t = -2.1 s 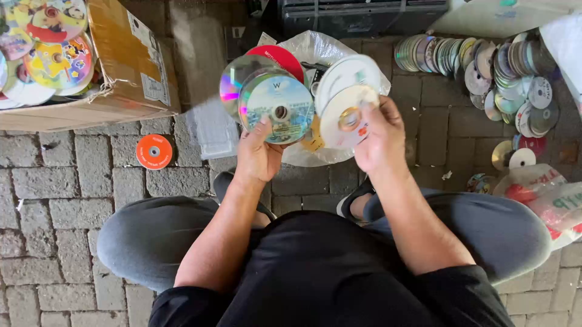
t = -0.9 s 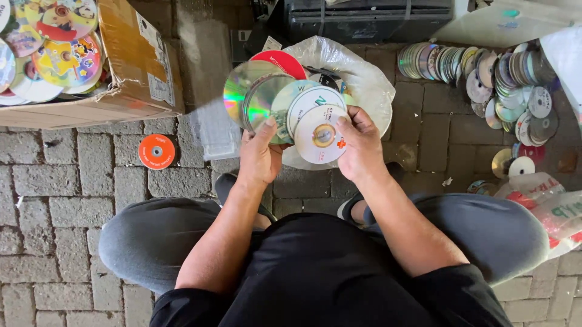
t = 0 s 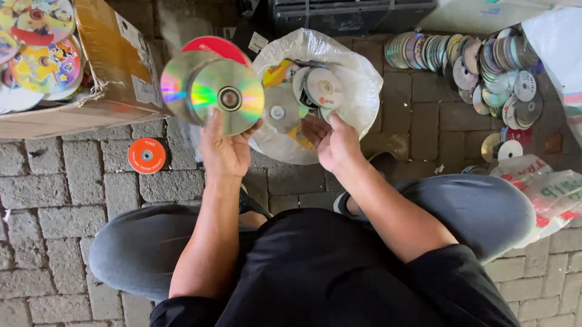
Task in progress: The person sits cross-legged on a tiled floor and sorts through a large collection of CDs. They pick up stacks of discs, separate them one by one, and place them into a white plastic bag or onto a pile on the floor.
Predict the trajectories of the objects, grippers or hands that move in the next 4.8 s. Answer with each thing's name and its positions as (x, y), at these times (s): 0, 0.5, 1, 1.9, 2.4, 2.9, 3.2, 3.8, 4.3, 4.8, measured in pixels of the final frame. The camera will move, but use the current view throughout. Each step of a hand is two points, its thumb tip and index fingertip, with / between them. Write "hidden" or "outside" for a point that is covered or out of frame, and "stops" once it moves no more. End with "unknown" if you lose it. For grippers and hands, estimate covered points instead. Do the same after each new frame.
fanned stack of assorted CDs: (214, 87) (269, 97) (269, 96) (250, 91) (245, 89) (243, 89) (240, 89) (218, 82) (256, 89) (253, 90)
lavender-white labeled CD: (228, 98) (288, 110) (303, 107) (293, 105) (293, 112) (301, 98) (301, 97) (317, 87) stops
white and orange GT-PRO CD: hidden hidden (278, 107) (267, 98) (267, 98) (266, 95) (264, 96) (244, 87) (290, 103) (292, 104)
red and blue motherboard driver CD: (216, 56) (280, 70) (280, 68) (257, 63) (257, 61) (249, 59) (247, 58) (214, 51) (265, 60) (262, 61)
left hand: (210, 107)/(224, 93) (248, 111)/(274, 106) (265, 114)/(272, 108) (260, 113)/(254, 108) (264, 115)/(251, 104) (262, 111)/(248, 100) (246, 110)/(244, 101) (225, 102)/(219, 92) (269, 116)/(261, 107) (263, 111)/(255, 106)
right hand: (333, 111)/(320, 112) (304, 120)/(309, 102) (319, 114)/(325, 109) (326, 113)/(316, 118) (321, 113)/(320, 92) (302, 126)/(310, 121) (301, 124)/(309, 118) (314, 119)/(311, 114) (304, 122)/(308, 117) (313, 112)/(316, 108)

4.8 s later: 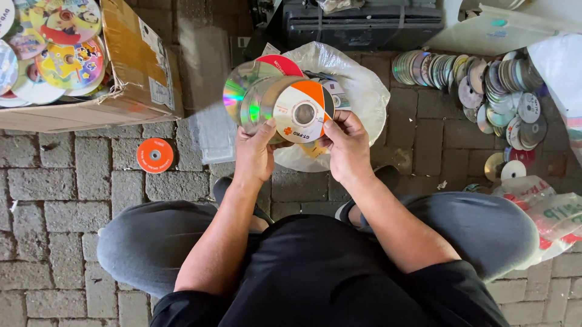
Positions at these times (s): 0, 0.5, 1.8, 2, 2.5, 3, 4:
fanned stack of assorted CDs: (267, 98) (274, 100) (262, 96) (257, 94) (223, 88) (288, 106) (276, 100)
red and blue driver CD: hidden hidden (285, 115) (281, 112) (255, 105) (300, 129) (293, 124)
colorful movie picture CD: hidden hidden (314, 125) (312, 116) (325, 107) (326, 135) (314, 123)
shiny greenish silver CD: hidden hidden hidden (328, 107) (343, 98) (340, 114) (388, 97)
red and blue motherboard driver CD: (277, 71) (286, 74) (270, 67) (264, 65) (229, 58) (305, 83) (292, 75)
left hand: (275, 118)/(268, 113) (260, 116)/(272, 114) (272, 115)/(264, 112) (268, 114)/(256, 110) (241, 109)/(223, 108) (298, 129)/(288, 115) (289, 127)/(282, 108)
right hand: (323, 122)/(326, 118) (316, 125)/(325, 120) (319, 114)/(322, 108) (333, 117)/(338, 91) (354, 108)/(369, 76) (341, 115)/(346, 81) (430, 88)/(438, 72)

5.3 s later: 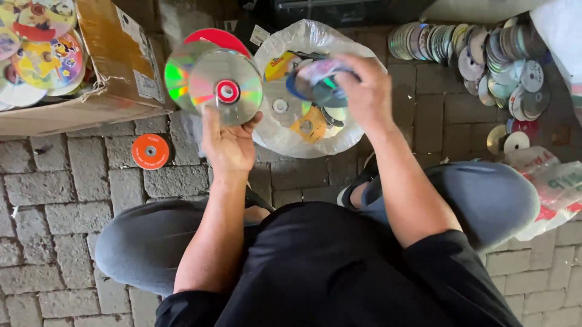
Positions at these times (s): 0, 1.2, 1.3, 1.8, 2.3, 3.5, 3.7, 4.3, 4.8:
fanned stack of assorted CDs: (213, 80) (265, 83) (265, 83) (255, 83) (251, 83) (282, 83) (283, 88) (275, 87) (234, 79)
red and blue driver CD: (226, 90) (301, 91) (303, 91) (318, 73) (299, 82) hidden hidden hidden hidden
dark pink patterned CD: hidden (256, 93) (256, 93) (247, 91) (252, 91) (295, 97) (302, 98) (303, 101) (320, 89)
red and blue motherboard driver CD: (217, 45) (274, 51) (274, 52) (258, 48) (260, 48) (283, 61) (280, 67) (288, 86) (250, 82)
left hand: (207, 109)/(219, 91) (262, 105)/(263, 95) (265, 104)/(263, 97) (256, 103)/(252, 101) (268, 103)/(260, 102) (277, 103)/(274, 100) (258, 101)/(268, 99) (258, 101)/(263, 103) (220, 94)/(228, 95)
right hand: (341, 73)/(334, 55) (322, 103)/(326, 94) (324, 101)/(327, 92) (351, 90)/(344, 92) (317, 99)/(321, 88) (307, 106)/(317, 82) (316, 103)/(319, 80) (317, 100)/(320, 85) (335, 89)/(339, 77)

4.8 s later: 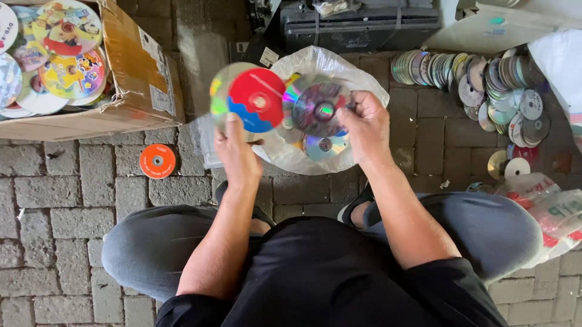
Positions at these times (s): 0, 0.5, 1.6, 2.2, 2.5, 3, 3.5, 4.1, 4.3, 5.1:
fanned stack of assorted CDs: (243, 98) (232, 98) (241, 96) (269, 100) (276, 101) (294, 106) (317, 120) (329, 117) (326, 114) (328, 102)
dark pink patterned CD: (323, 110) (324, 113) (304, 113) hidden hidden hidden hidden hidden hidden hidden
red and blue motherboard driver CD: (257, 101) (244, 98) (263, 101) (292, 111) (301, 117) (320, 126) (453, 149) outside outside outside
left hand: (229, 111)/(236, 112) (219, 113)/(220, 115) (234, 112)/(230, 114) (259, 117)/(260, 120) (252, 116)/(268, 119) (277, 120)/(278, 120) (293, 126)/(310, 125) (311, 131)/(316, 112) (327, 132)/(315, 98) (332, 124)/(319, 88)
right hand: (337, 110)/(341, 100) (331, 115)/(328, 106) (341, 104)/(340, 87) (314, 120)/(322, 97) (317, 121)/(322, 107) (328, 121)/(334, 116) (411, 117)/(415, 110) (493, 164)/(509, 162) (523, 170)/(531, 177) (459, 101)/(457, 99)

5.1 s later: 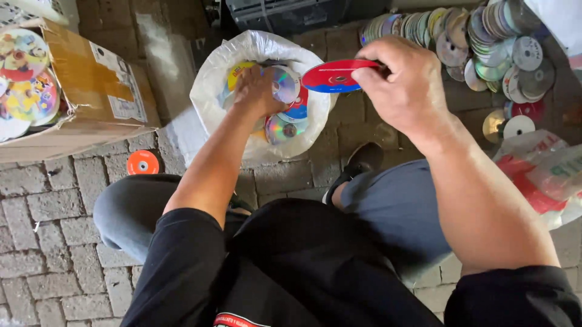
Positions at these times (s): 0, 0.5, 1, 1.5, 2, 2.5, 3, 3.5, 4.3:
white plastic bag: (264, 96) (264, 96) (264, 96) (264, 96) (262, 100) (253, 94) (249, 87) (252, 70) (255, 91)
red and blue motherboard driver CD: (341, 76) (319, 86) (281, 99) (193, 92) stops
left hand: (287, 108)/(269, 73) (266, 82)/(267, 92) (222, 104)/(218, 78) (217, 112)/(214, 89) (213, 115)/(206, 123) (199, 100)/(187, 114) (192, 88)/(182, 102) (191, 76)/(183, 87) (204, 122)/(195, 130)
right hand: (364, 64)/(361, 63) (352, 53)/(347, 48) (298, 69)/(304, 58) (306, 91)/(301, 78) (305, 83)/(316, 74) (315, 77)/(320, 82) (319, 65)/(317, 71) (320, 53)/(326, 55) (320, 69)/(326, 72)

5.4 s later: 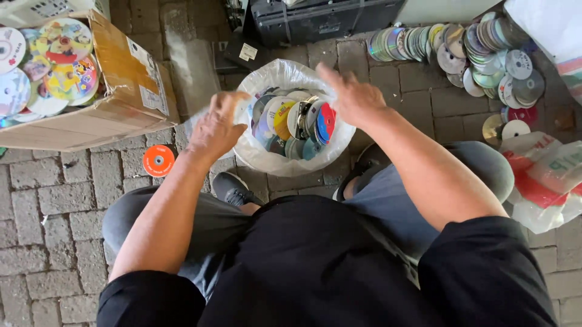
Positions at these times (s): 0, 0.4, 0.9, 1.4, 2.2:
white plastic bag: (291, 118) (289, 119) (288, 106) stops
left hand: (246, 129)/(247, 98) (242, 136)/(246, 117) (224, 118)/(224, 98) (216, 124)/(230, 95) (224, 127)/(232, 107)
right hand: (333, 102)/(321, 68) (334, 134)/(333, 126) (345, 89)/(336, 95) (354, 110)/(330, 99) (334, 90)/(323, 90)

